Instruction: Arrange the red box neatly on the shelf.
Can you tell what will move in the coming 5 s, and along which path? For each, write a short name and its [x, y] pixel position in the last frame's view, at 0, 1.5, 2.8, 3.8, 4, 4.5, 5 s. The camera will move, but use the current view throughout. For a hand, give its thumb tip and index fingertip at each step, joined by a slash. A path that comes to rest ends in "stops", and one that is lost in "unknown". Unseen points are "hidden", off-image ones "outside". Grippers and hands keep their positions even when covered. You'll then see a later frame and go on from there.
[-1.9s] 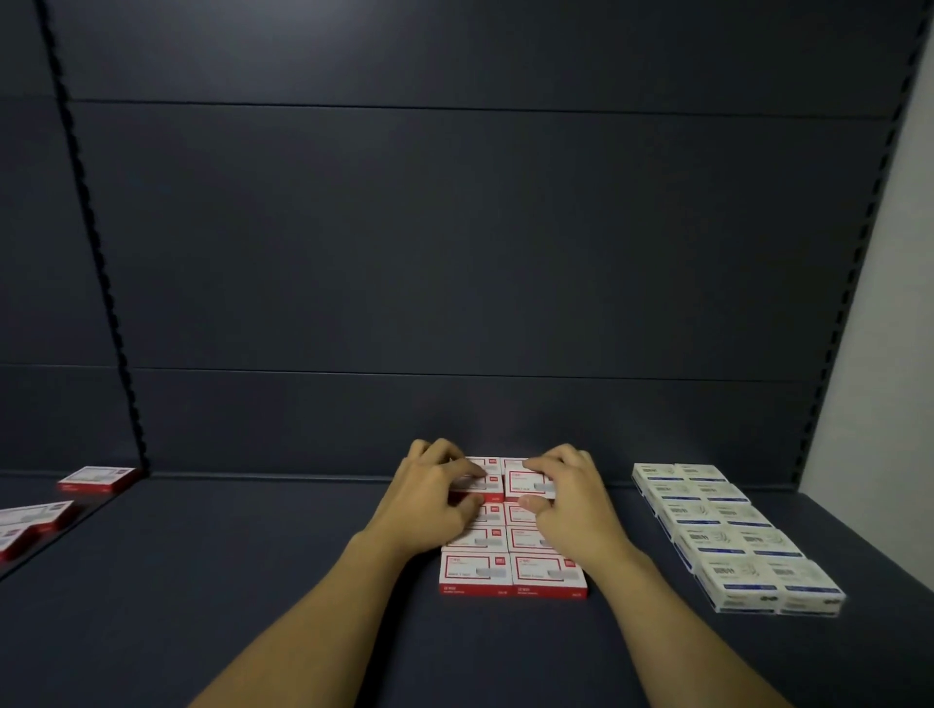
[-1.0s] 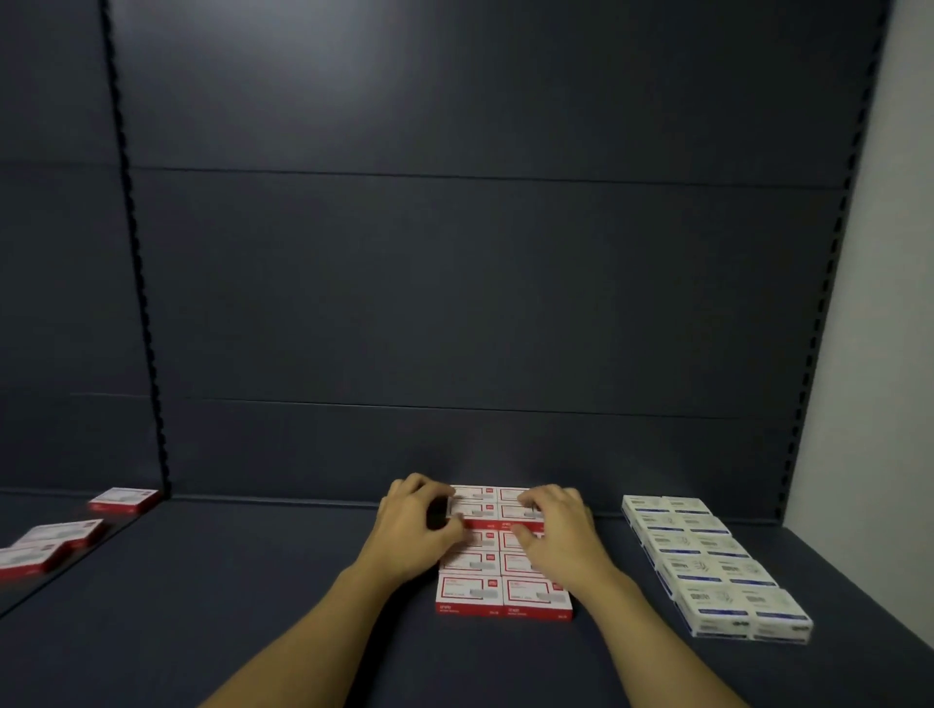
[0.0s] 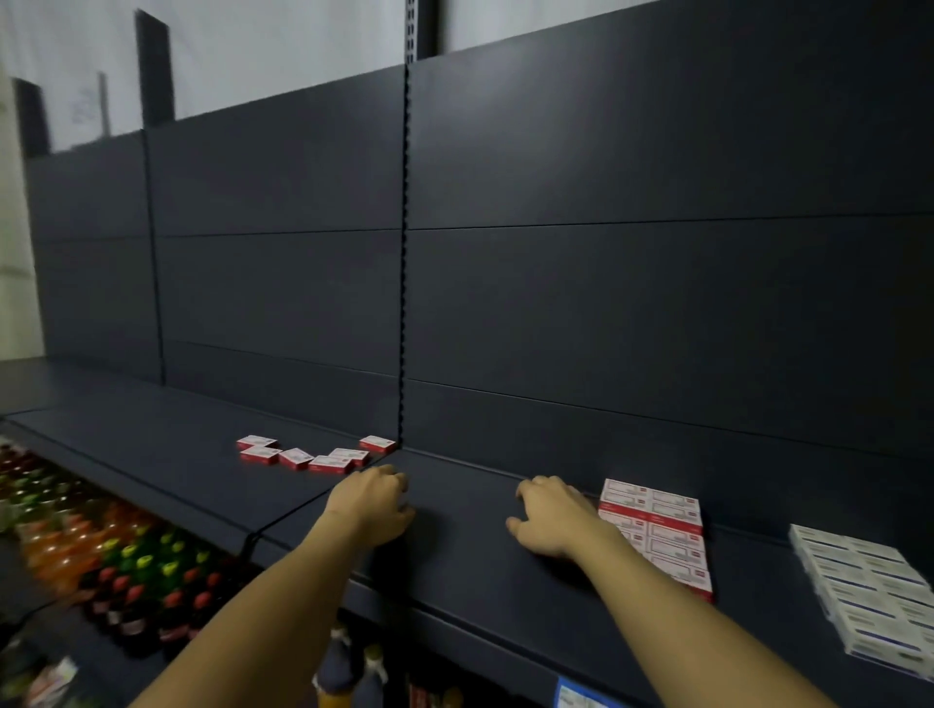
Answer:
small red and white box: [255, 442] [255, 442] [260, 441] [213, 417] [221, 412] [290, 431] [371, 462]
small red and white box: [260, 454] [260, 454] [260, 454] [254, 443] [268, 430] [337, 449] [413, 487]
left hand: [412, 503]/[404, 484] [194, 466]/[201, 461] [256, 440]/[264, 440] [209, 421]/[225, 406] [216, 417]/[231, 403] [282, 432]/[298, 423] [363, 463]/[377, 453]
right hand: [507, 516]/[522, 493] [276, 452]/[291, 438] [279, 440]/[285, 435] [247, 453]/[262, 439] [261, 437]/[276, 423] [325, 457]/[349, 441] [394, 494]/[427, 484]

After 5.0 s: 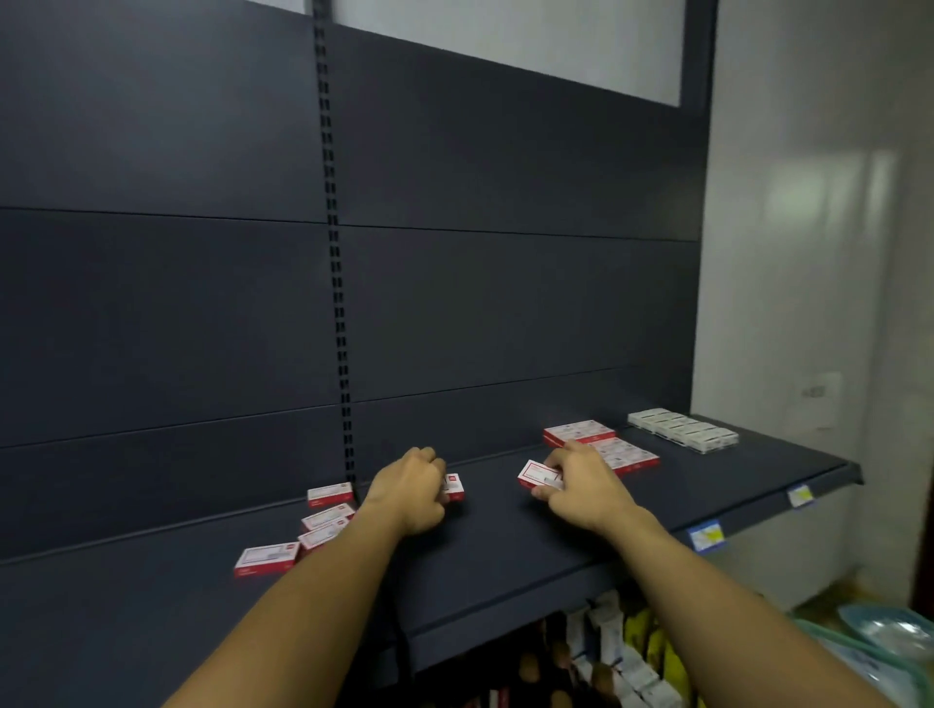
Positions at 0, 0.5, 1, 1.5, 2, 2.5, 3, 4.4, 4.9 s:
small red and white box: [451, 486] [598, 480] [683, 468] [660, 459] [611, 431] [601, 419] [591, 437] stops
small red and white box: [539, 476] [714, 486] [813, 493] [772, 475] [703, 437] [643, 419] [623, 425] stops
left hand: [441, 492]/[439, 478] [596, 483]/[586, 458] [681, 476]/[669, 458] [657, 467]/[651, 445] [611, 439]/[601, 417] [601, 425]/[593, 412] [592, 442]/[582, 427] stops
right hand: [532, 490]/[545, 468] [705, 502]/[714, 480] [801, 506]/[804, 470] [763, 489]/[762, 462] [696, 449]/[692, 426] [633, 430]/[625, 412] [611, 437]/[603, 421] [610, 442]/[602, 427] [611, 445]/[607, 433]

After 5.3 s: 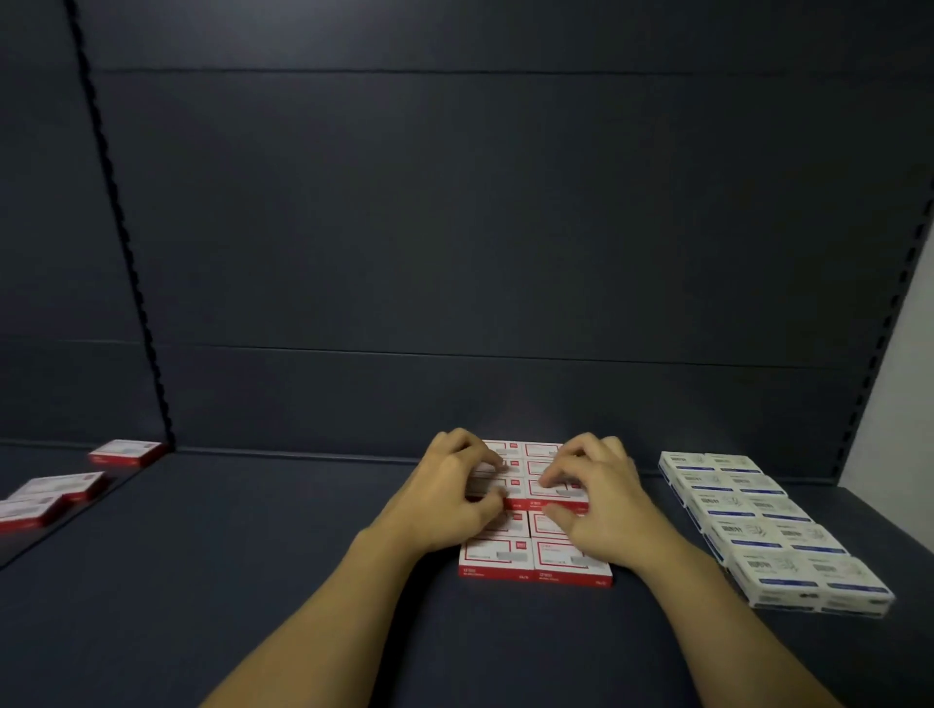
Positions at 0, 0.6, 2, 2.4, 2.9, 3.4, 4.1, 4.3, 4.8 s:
small red and white box: hidden outside outside outside outside outside outside outside [8, 495]
small red and white box: [23, 512] [23, 512] [23, 512] [23, 512] [19, 511] [38, 513] [69, 510] [66, 510] [110, 506]
left hand: [504, 487]/[505, 457] [302, 510]/[319, 478] outside outside outside outside outside outside outside
right hand: [537, 506]/[538, 481] [463, 498]/[472, 451] outside outside outside outside/[4, 512] outside/[37, 486] outside/[36, 480] [31, 540]/[61, 490]

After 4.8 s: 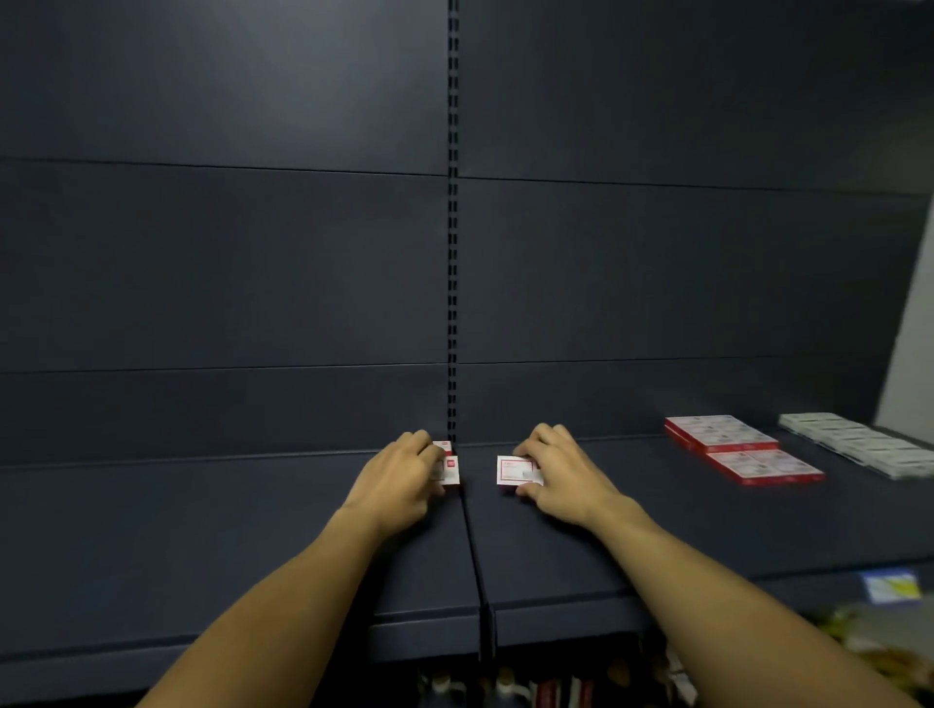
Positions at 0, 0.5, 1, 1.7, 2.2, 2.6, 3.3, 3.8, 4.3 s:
small red and white box: [448, 470] [536, 483] [644, 488] [837, 532] [848, 530] [815, 493] [757, 459] [739, 456] [737, 451]
small red and white box: [518, 470] [628, 486] [791, 514] outside outside outside [815, 464] [768, 450] [766, 449]
left hand: [442, 480]/[442, 455] [532, 489]/[533, 466] [642, 494]/[642, 467] [847, 540]/[828, 506] [866, 544]/[839, 515] [825, 500]/[806, 484] [756, 463]/[749, 451] [751, 461]/[741, 437] [760, 455]/[744, 434]
right hand: [514, 488]/[514, 456] [622, 500]/[624, 464] [793, 529]/[802, 494] outside outside outside [832, 473]/[818, 447] [784, 458]/[771, 433] [780, 455]/[771, 428]

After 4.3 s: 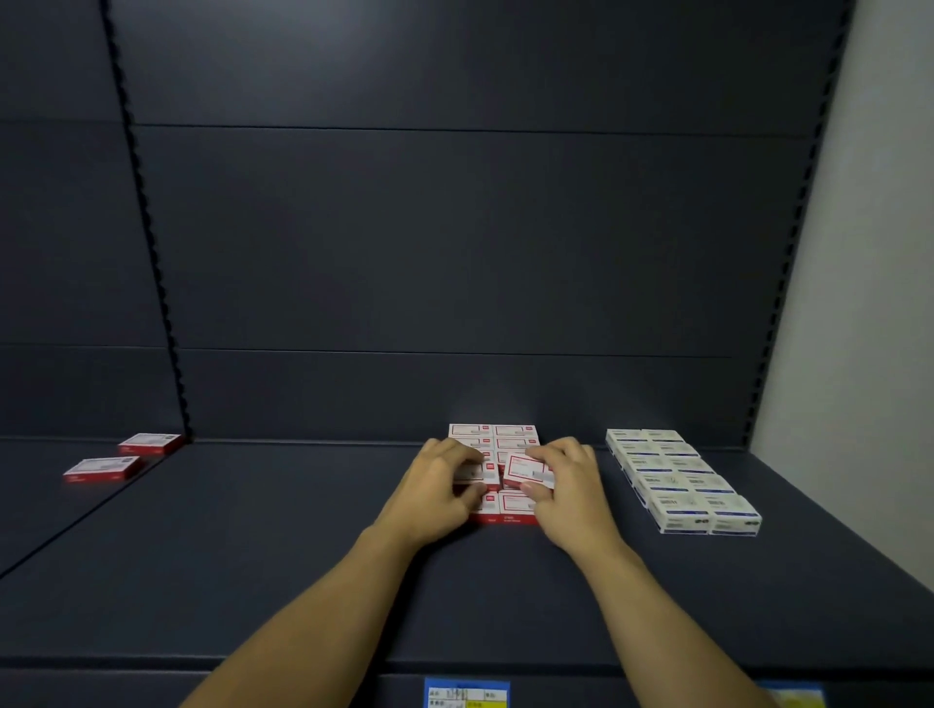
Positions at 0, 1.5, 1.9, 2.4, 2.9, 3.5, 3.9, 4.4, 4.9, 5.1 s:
small red and white box: [102, 469] [102, 469] [102, 469] [102, 469] [102, 469] [102, 469] [102, 469] [117, 465] [93, 455] [37, 446]
left hand: [486, 481]/[483, 452] [475, 482]/[475, 460] [367, 484]/[367, 459] [223, 529]/[230, 508] [53, 564]/[78, 533] outside outside/[29, 491] [102, 468]/[113, 440] [79, 463]/[90, 436] [26, 454]/[35, 425]
right hand: [526, 483]/[526, 447] [520, 485]/[520, 463] [492, 486]/[495, 446] [381, 528]/[378, 484] [218, 554]/[227, 507] [112, 541]/[139, 498] [139, 490]/[157, 458] [188, 442]/[195, 421] [156, 452]/[175, 429] [127, 458]/[156, 424]

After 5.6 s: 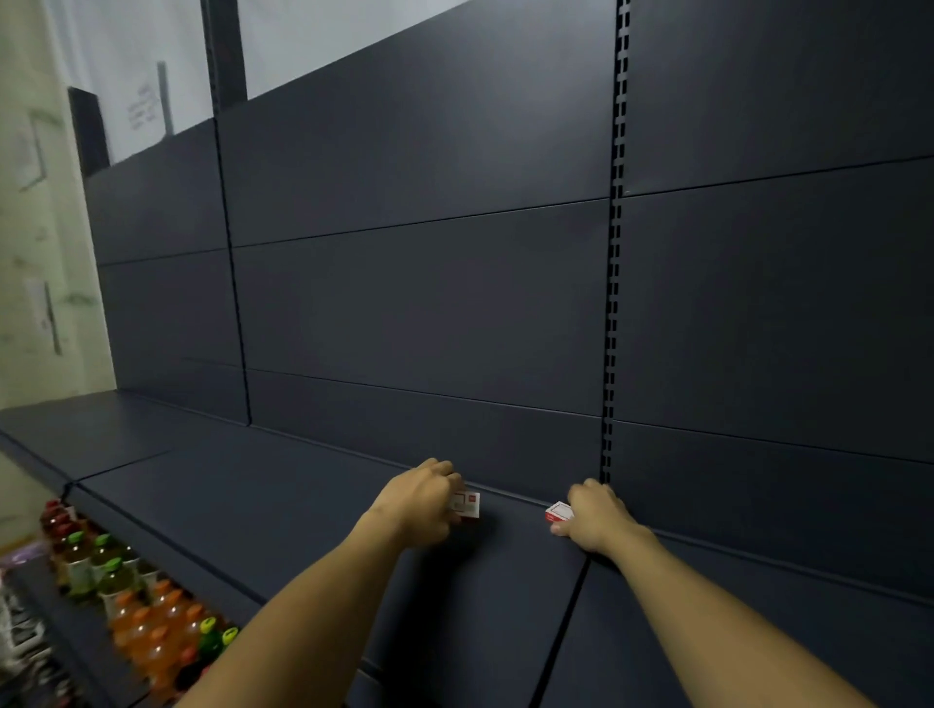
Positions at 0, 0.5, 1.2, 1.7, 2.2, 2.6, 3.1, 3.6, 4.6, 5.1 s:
small red and white box: [466, 504] [512, 488] [703, 564] outside outside outside outside outside outside outside
small red and white box: [559, 512] [597, 485] [848, 615] outside outside hidden outside outside outside outside
left hand: [458, 511]/[462, 482] [497, 495]/[500, 473] [678, 564]/[684, 539] outside outside outside outside outside outside outside
right hand: [549, 524]/[573, 502] [595, 495]/[600, 465] [839, 631]/[864, 591] outside unknown

